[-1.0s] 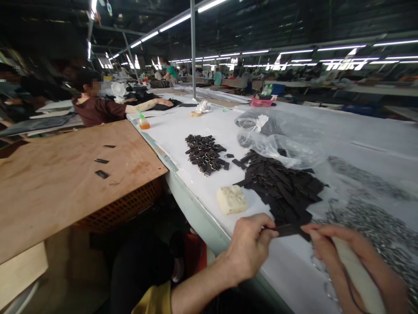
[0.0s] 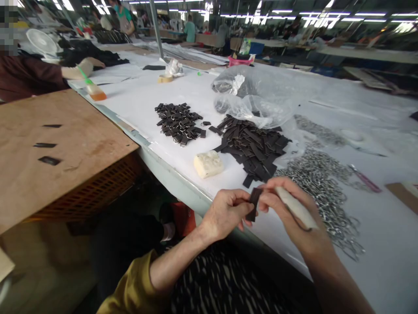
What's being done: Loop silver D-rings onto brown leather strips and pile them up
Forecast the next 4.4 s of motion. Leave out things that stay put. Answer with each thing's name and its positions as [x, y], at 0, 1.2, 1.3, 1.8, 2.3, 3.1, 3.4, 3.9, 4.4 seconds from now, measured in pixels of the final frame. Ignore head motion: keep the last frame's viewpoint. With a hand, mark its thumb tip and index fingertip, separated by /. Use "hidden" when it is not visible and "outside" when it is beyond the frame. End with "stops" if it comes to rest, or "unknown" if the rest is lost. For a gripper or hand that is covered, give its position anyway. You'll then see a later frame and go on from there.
awl with white wrapped handle: [291, 203] [285, 216] [282, 216] [291, 217] [299, 203] [305, 215] [273, 230] [279, 229] [281, 212]
brown leather strip: [253, 204] [247, 197] [247, 197] [249, 205] [254, 204] [249, 200] [243, 193] [244, 191] [246, 190]
silver D-ring: hidden hidden hidden [282, 212] [262, 191] [249, 193] [242, 187] [244, 193] [243, 191]
left hand: [258, 207]/[260, 210] [250, 196]/[252, 202] [251, 196]/[252, 202] [256, 200]/[252, 204] [255, 204]/[261, 205] [254, 204]/[250, 185] [248, 197]/[246, 187] [246, 198]/[246, 191] [254, 198]/[255, 197]
right hand: [266, 191]/[270, 191] [282, 209]/[277, 207] [285, 211]/[275, 209] [292, 209]/[282, 205] [271, 189]/[277, 191] [274, 199]/[277, 201] [261, 222]/[250, 218] [258, 208]/[256, 209] [255, 199]/[259, 195]

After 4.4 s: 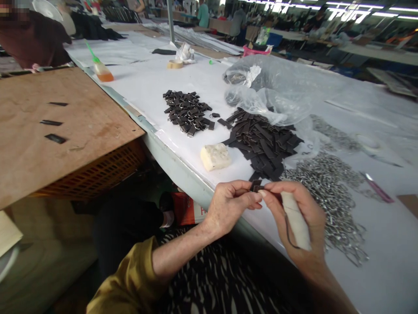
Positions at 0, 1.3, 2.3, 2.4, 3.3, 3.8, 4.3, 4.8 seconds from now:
awl with white wrapped handle: [293, 212] [272, 195] [273, 197] [272, 197] [272, 168] [243, 154] [253, 156] [277, 172]
brown leather strip: [256, 187] [239, 183] [239, 184] [238, 184] [224, 181] [217, 177] [217, 176] [223, 177]
left hand: [265, 195]/[265, 195] [246, 189]/[249, 191] [247, 188]/[249, 192] [246, 189]/[248, 193] [229, 180]/[230, 185] [222, 175]/[223, 182] [220, 174]/[223, 181] [227, 177]/[228, 184]
right hand: [265, 196]/[270, 192] [246, 186]/[251, 186] [246, 186]/[251, 187] [246, 186]/[252, 187] [242, 156]/[239, 166] [221, 149]/[226, 159] [227, 149]/[232, 158] [253, 161]/[254, 168]

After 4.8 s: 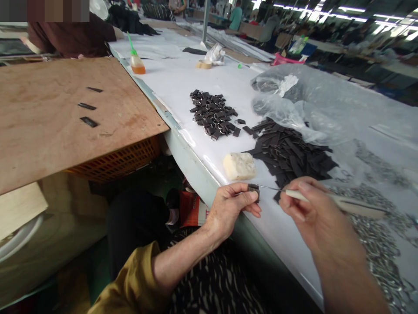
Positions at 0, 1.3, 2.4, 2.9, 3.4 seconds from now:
awl with white wrapped handle: [327, 201] [345, 202] [290, 204] [293, 202] [297, 204]
right hand: [294, 182]/[293, 190] [323, 191]/[321, 195] [261, 193]/[266, 189] [261, 196]/[270, 191] [265, 193]/[272, 190]

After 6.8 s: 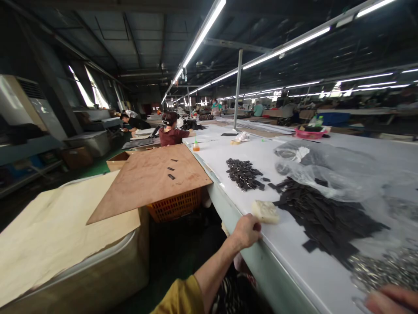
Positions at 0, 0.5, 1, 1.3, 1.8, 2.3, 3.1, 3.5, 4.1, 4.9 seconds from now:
awl with white wrapped handle: hidden hidden outside outside outside outside outside outside [315, 291] [330, 307]
brown leather strip: hidden hidden hidden hidden hidden hidden hidden [337, 282] [301, 267] [290, 254]
silver D-ring: hidden hidden hidden hidden hidden [364, 304] [364, 304] [360, 294] [324, 271] [290, 251]
left hand: [263, 240]/[261, 234] [263, 240]/[260, 233] [262, 237]/[262, 233] [263, 234]/[263, 233] [286, 262]/[291, 266] [302, 256]/[310, 262] [331, 252]/[336, 259] [339, 285]/[347, 295] [301, 274]/[310, 274] [293, 257]/[294, 250]

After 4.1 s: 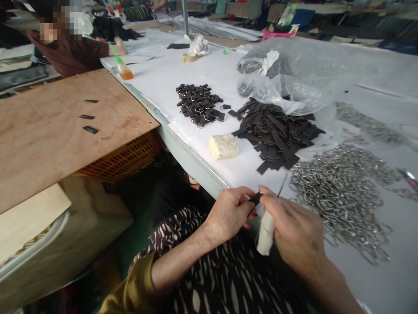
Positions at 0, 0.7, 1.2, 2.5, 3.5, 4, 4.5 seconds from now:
awl with white wrapped handle: [268, 224] [279, 233] [265, 233] [270, 211] hidden hidden [271, 210]
brown leather strip: [255, 200] [246, 191] [243, 194] [242, 192] [240, 193] [242, 193] [244, 193]
silver D-ring: [274, 193] [246, 183] [244, 190] hidden hidden hidden hidden
left hand: [255, 205]/[262, 200] [250, 195]/[250, 183] [243, 192]/[244, 189] [245, 197]/[248, 198] [248, 198]/[239, 194] unknown
right hand: [271, 203]/[260, 204] [266, 212]/[259, 210] [256, 213]/[249, 215] [250, 198]/[254, 196] unknown

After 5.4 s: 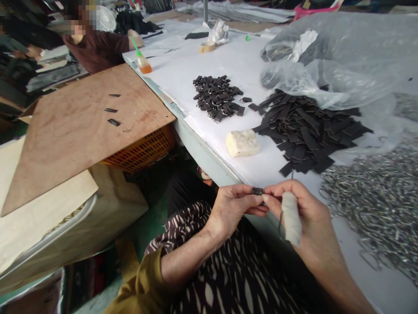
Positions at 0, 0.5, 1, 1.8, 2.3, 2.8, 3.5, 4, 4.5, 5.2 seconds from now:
awl with white wrapped handle: [291, 211] [287, 211] [345, 191] [275, 131] [272, 132] [316, 163] [314, 179] [303, 178] [311, 200] [320, 197]
brown leather strip: [258, 191] [255, 191] [244, 187] [232, 169] [233, 167] [238, 175] [245, 180] [241, 180] [242, 186] [241, 183]
left hand: [267, 197]/[265, 197] [263, 196]/[259, 196] [251, 188]/[250, 190] [237, 168]/[239, 171] [239, 166]/[240, 170] [244, 176]/[245, 177] [252, 183]/[253, 185] [246, 180]/[249, 183] [247, 186]/[248, 187] [246, 185]/[246, 186]
right hand: [267, 195]/[272, 199] [263, 196]/[270, 199] [304, 173]/[298, 173] [246, 129]/[252, 140] [245, 129]/[251, 139] [278, 152]/[280, 162] [279, 168]/[281, 179] [268, 175]/[272, 180] [275, 199]/[281, 198] [279, 186]/[285, 183]

